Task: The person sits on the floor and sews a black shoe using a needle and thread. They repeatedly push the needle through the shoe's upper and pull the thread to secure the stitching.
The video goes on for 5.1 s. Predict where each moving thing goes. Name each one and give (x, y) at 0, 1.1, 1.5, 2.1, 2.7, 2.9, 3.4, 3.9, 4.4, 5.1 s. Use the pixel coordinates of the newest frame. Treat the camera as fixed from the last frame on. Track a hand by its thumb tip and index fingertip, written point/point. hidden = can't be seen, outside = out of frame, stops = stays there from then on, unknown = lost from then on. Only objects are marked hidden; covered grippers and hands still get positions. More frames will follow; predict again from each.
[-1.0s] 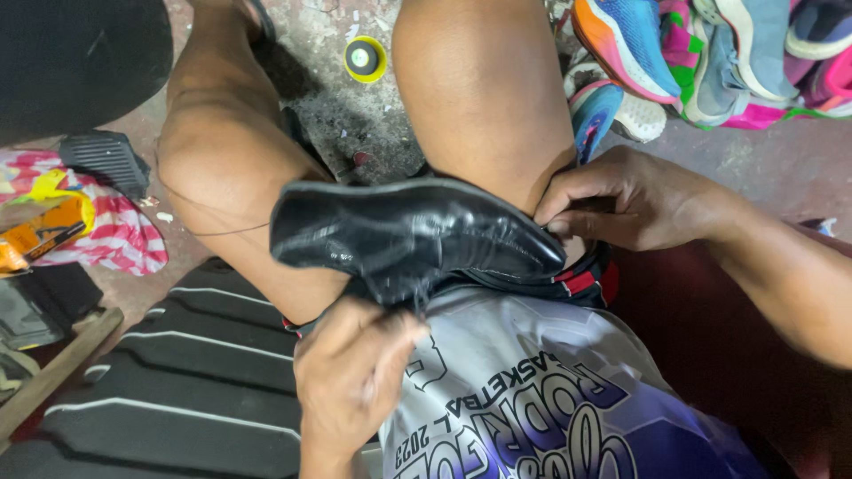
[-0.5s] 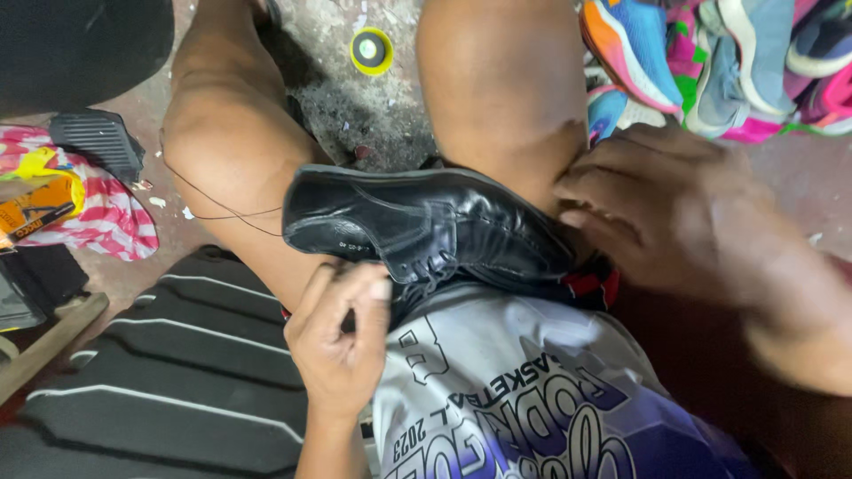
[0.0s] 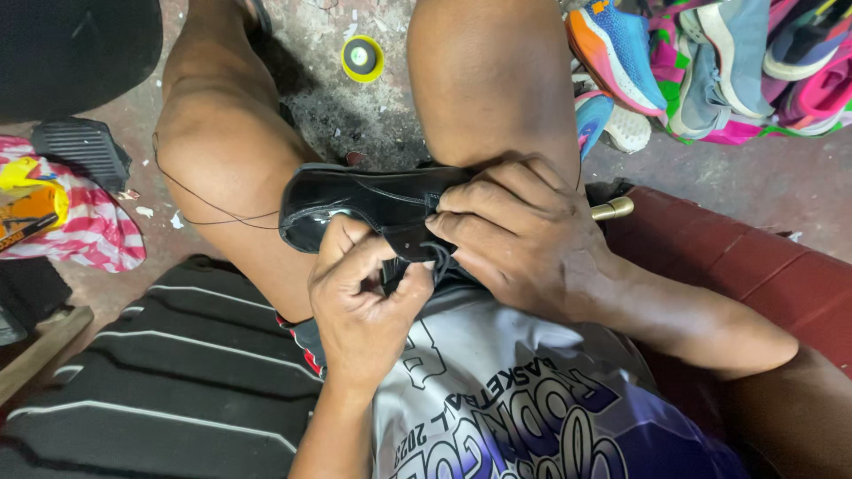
black leather lace-up shoe: (399, 213) (415, 220) (406, 222) (418, 221) (418, 214) (416, 214) (397, 261) (400, 275) (402, 269) (404, 264)
brass-handled sewing awl: (610, 209) (610, 209) (610, 209) (610, 209) (610, 209) (610, 209) (577, 251) (550, 286) hidden hidden
black sewing thread: (233, 218) (240, 215) (233, 225) (243, 218) (241, 222) (237, 216) (228, 201) (250, 241) (258, 235) (256, 234)
left hand: (428, 259)/(418, 239) (364, 243)/(353, 229) (299, 273)/(289, 270) (349, 288)/(332, 284) (350, 260)/(344, 265) (360, 279)/(363, 261) (391, 311)/(400, 282) (411, 318)/(414, 292) (407, 313)/(409, 306) (403, 307)/(409, 295)
right hand: (458, 247)/(441, 220) (459, 235)/(448, 223) (466, 240)/(446, 224) (475, 239)/(454, 223) (457, 264)/(441, 240) (465, 271)/(444, 243) (547, 250)/(557, 218) (565, 302)/(547, 287) (576, 317)/(535, 279) (551, 304)/(538, 273)

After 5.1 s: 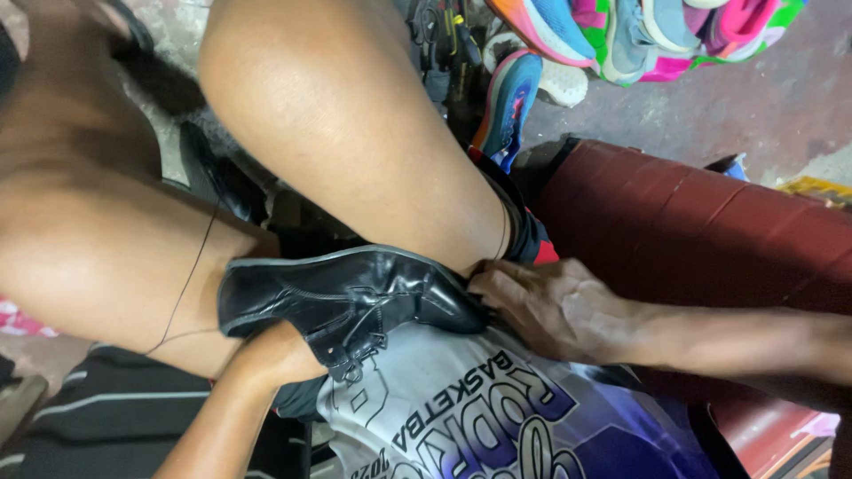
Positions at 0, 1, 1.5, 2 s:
black sewing thread: (173, 319) (173, 319) (183, 324) (197, 334)
left hand: (362, 334)/(367, 319) (347, 327)/(346, 297) (246, 343)/(244, 320) (486, 273)/(475, 256)
right hand: (498, 307)/(478, 279) (490, 278)/(537, 240) (529, 257)/(579, 208) (519, 260)/(569, 215)

